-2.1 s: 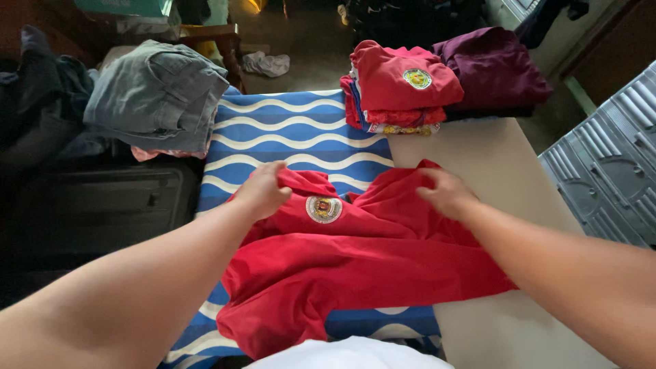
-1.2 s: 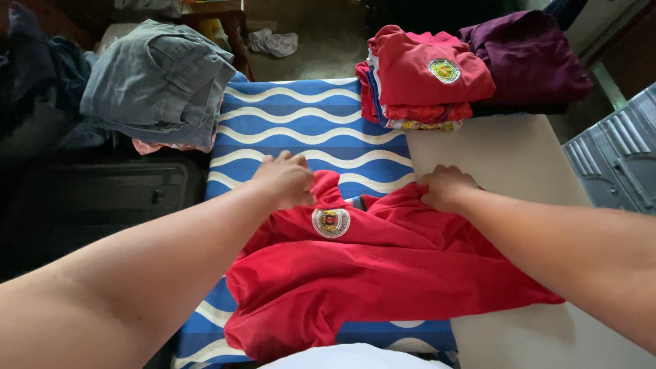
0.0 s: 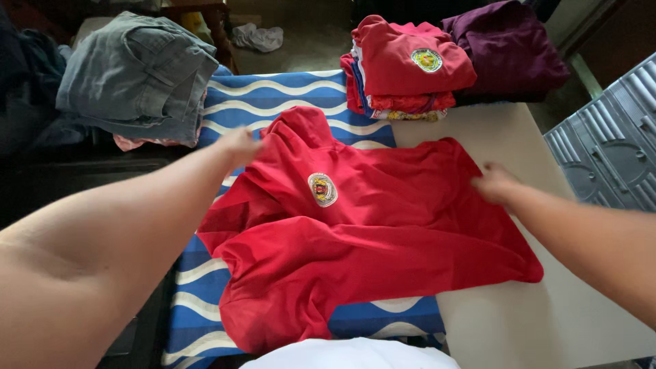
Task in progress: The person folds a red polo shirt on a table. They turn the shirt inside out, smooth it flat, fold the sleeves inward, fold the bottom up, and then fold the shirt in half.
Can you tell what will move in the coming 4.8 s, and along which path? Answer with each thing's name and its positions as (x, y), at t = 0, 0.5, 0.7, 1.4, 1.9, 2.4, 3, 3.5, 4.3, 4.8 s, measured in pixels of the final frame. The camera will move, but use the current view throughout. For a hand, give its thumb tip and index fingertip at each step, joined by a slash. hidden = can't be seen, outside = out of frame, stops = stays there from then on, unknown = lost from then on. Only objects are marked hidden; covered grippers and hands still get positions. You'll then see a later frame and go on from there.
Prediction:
red polo shirt with round badge: (367, 230) (371, 230) (373, 227) (377, 225) (376, 222) (378, 221) (373, 220) (377, 226) (370, 226) (368, 235)
left hand: (265, 145)/(253, 136) (252, 176)/(245, 170) (237, 175)/(231, 174) (345, 206)/(356, 178) (338, 219)/(349, 199) (337, 220)/(348, 201) (337, 193)/(343, 177) (273, 152)/(267, 159) (283, 217)/(277, 186) (271, 330)/(251, 295)
right hand: (470, 181)/(489, 165) (501, 209)/(509, 210) (528, 219)/(519, 232) (464, 158)/(461, 145) (474, 143)/(462, 159) (516, 142)/(502, 152) (513, 147)/(509, 149) (509, 246)/(521, 257) (526, 262)/(537, 275) (542, 259)/(538, 260)

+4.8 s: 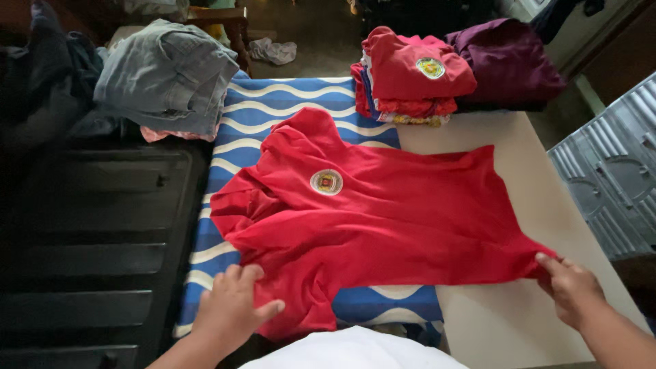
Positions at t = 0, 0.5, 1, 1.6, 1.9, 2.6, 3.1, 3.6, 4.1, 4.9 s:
left hand: (274, 306)/(257, 273) (259, 304)/(262, 299) (240, 252)/(235, 241) (282, 252)/(277, 234) (275, 232)/(270, 224) (263, 244)/(255, 216) (266, 214)/(265, 211) (275, 220)/(265, 197) (253, 313)/(243, 319) (246, 238)/(243, 246)
right hand: (540, 256)/(537, 258) (576, 225)/(568, 227) (541, 264)/(541, 273) (523, 247)/(527, 254) (547, 226)/(543, 233) (530, 249)/(527, 253) (543, 211)/(541, 212) (521, 221)/(522, 226) (538, 262)/(528, 267) (519, 225)/(522, 232)

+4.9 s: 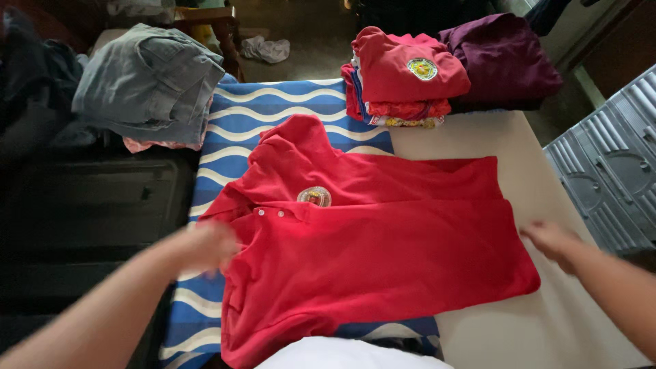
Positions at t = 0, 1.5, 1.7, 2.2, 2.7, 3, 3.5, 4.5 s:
red polo shirt with round badge: (367, 232) (363, 207) (362, 204) (355, 212) (358, 215) (361, 213) (360, 216) (366, 212)
left hand: (236, 256)/(233, 264) (232, 88)/(240, 94) (229, 72)/(236, 76) (264, 105)/(264, 96) (271, 244)/(274, 211) (262, 300)/(248, 289) (260, 365)/(248, 348) outside/(223, 366)
right hand: (520, 229)/(523, 235) (505, 117)/(507, 121) (499, 112)/(501, 114) (479, 142)/(487, 140) (487, 243)/(506, 228) (509, 262)/(520, 264) (508, 268)/(514, 274) (539, 270)/(536, 260)

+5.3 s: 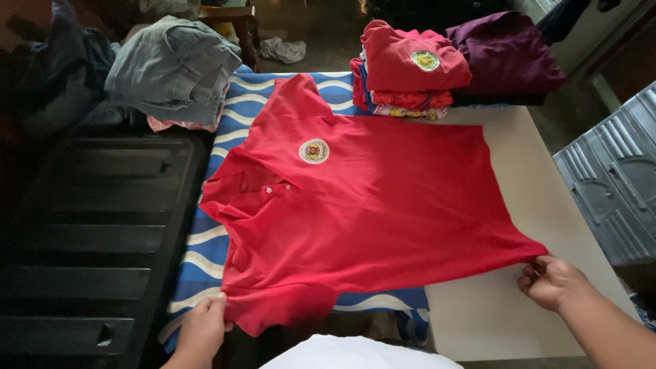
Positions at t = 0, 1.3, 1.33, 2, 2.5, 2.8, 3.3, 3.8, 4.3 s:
red polo shirt with round badge: (361, 205) (360, 211) (360, 211) (363, 212) (350, 199) (357, 198) (346, 197) stops
left hand: (223, 294)/(228, 303) (222, 310)/(221, 328) (222, 311)/(221, 328) (290, 187)/(289, 181) (441, 182)/(430, 198) (433, 185)/(431, 188) (425, 175)/(417, 172) (436, 163)/(433, 162) (438, 160)/(436, 161)
right hand: (537, 258)/(534, 254) (533, 265)/(539, 277) (532, 265)/(538, 277) (494, 220)/(498, 223) (430, 222)/(429, 204) (481, 203)/(481, 197) (476, 230)/(477, 243) (455, 202)/(455, 208) (480, 187)/(450, 198)

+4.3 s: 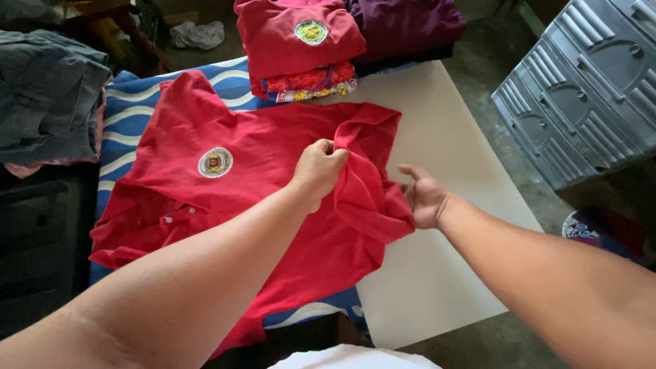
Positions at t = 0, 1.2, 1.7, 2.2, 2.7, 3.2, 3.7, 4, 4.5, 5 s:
left hand: (345, 151)/(346, 151) (370, 152)/(371, 156) (377, 154)/(377, 157) (374, 155)/(375, 161) (380, 154)/(381, 158) (414, 152)/(416, 146) (361, 227)/(365, 205) (337, 254)/(344, 214) stops
right hand: (399, 168)/(373, 185) (430, 151)/(425, 158) (411, 160)/(395, 176) (409, 145)/(385, 154) (406, 138)/(396, 144) (435, 200)/(425, 201) (404, 227)/(413, 221) (447, 221)/(445, 211) (443, 245)/(444, 249) (459, 216)/(454, 213)

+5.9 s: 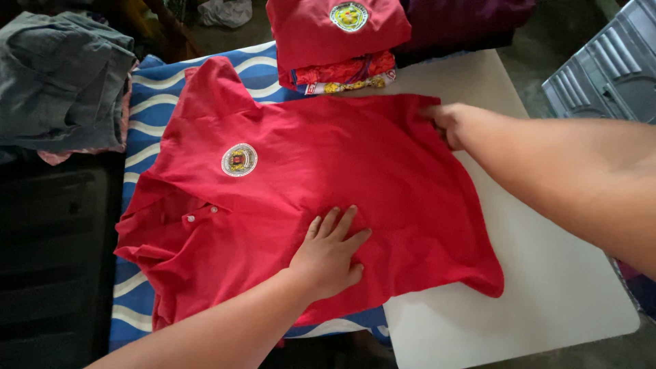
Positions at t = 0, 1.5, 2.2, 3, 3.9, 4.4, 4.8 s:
red polo shirt with round badge: (299, 205) (304, 205) (304, 206) (300, 214) (303, 219) stops
left hand: (359, 269)/(368, 230) (385, 279)/(393, 227) (335, 254)/(331, 256) (296, 354)/(294, 314) (164, 297)/(137, 301) (144, 273)/(131, 277) (170, 249)/(152, 239)
right hand: (424, 111)/(431, 124) (490, 279)/(495, 271) (506, 202)/(498, 194) (498, 270)/(492, 256) (515, 248)/(509, 251) (522, 245)/(520, 248) (426, 205)/(432, 189)

